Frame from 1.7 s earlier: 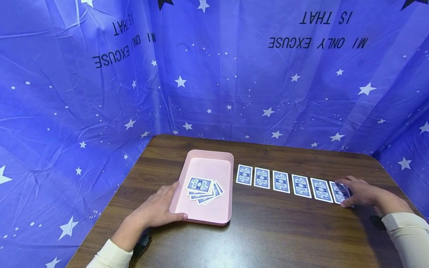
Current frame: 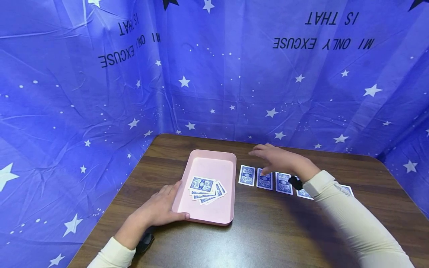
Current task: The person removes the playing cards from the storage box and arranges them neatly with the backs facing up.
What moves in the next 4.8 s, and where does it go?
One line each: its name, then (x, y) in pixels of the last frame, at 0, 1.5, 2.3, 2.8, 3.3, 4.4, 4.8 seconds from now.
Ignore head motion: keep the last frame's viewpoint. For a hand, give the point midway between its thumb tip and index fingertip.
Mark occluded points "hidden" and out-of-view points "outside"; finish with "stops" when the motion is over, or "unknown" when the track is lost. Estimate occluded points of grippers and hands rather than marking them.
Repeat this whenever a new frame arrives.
blue-backed playing card: (202, 185) (202, 185) (201, 185) (201, 185) (201, 185) (203, 184) (211, 176)
right hand: (255, 165) (201, 189) (200, 188) (199, 189) (201, 191) (200, 186) (208, 179)

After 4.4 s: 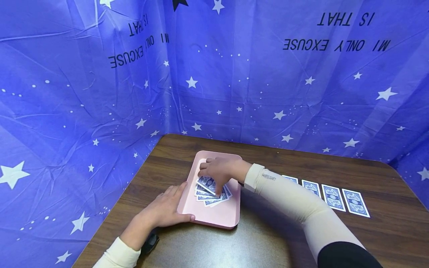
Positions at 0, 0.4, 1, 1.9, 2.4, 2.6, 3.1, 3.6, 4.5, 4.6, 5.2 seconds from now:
blue-backed playing card: (209, 185) (217, 178) (240, 183) (255, 200) (252, 201) stops
right hand: (206, 188) (214, 180) (236, 186) (251, 203) (248, 204) (248, 204) (246, 204) (246, 204) (236, 184) (233, 182) (214, 183)

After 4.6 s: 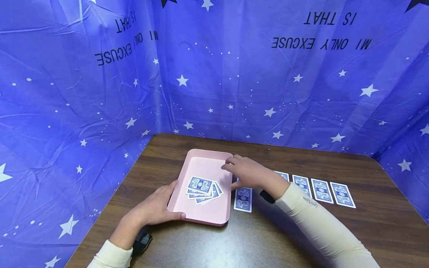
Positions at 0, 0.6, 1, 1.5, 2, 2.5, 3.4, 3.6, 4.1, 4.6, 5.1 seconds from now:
blue-backed playing card: (201, 185) (201, 185) (201, 185) (201, 185) (200, 185) (201, 187) (206, 187) (210, 186) (233, 184) (260, 195) (265, 202)
right hand: (225, 180) (207, 180) (200, 188) (200, 189) (199, 191) (200, 191) (206, 189) (210, 187) (230, 187) (257, 198) (262, 207)

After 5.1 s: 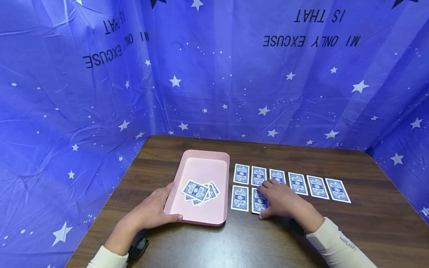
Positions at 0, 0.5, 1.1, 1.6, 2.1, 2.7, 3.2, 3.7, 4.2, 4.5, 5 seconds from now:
right hand: (259, 205) (258, 206) (258, 205) (254, 202) (238, 190) (211, 187) (198, 192) (193, 196) stops

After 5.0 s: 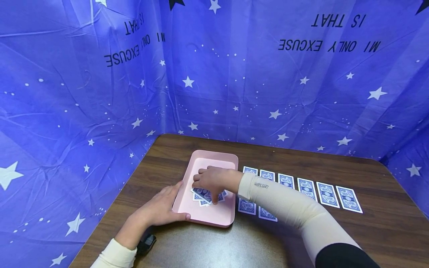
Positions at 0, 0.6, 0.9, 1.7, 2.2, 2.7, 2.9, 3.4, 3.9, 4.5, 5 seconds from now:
blue-backed playing card: (204, 192) (209, 189) (217, 185) (258, 186) (279, 196) (291, 207) (291, 209) (290, 210) stops
right hand: (203, 198) (207, 192) (215, 188) (254, 189) (276, 199) (286, 211) (286, 213) (285, 213) (285, 213) (275, 202) (257, 191)

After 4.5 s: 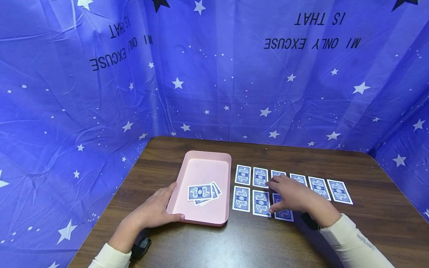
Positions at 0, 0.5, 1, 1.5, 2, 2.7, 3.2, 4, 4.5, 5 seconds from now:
blue-backed playing card: (200, 192) (200, 192) (200, 192) (200, 192) (200, 192) (200, 192) (200, 192) (201, 191) (205, 186) (219, 185)
right hand: (268, 198) (249, 189) (228, 184) (211, 187) (203, 191) (199, 196) (199, 198) (201, 196) (204, 189) (217, 189)

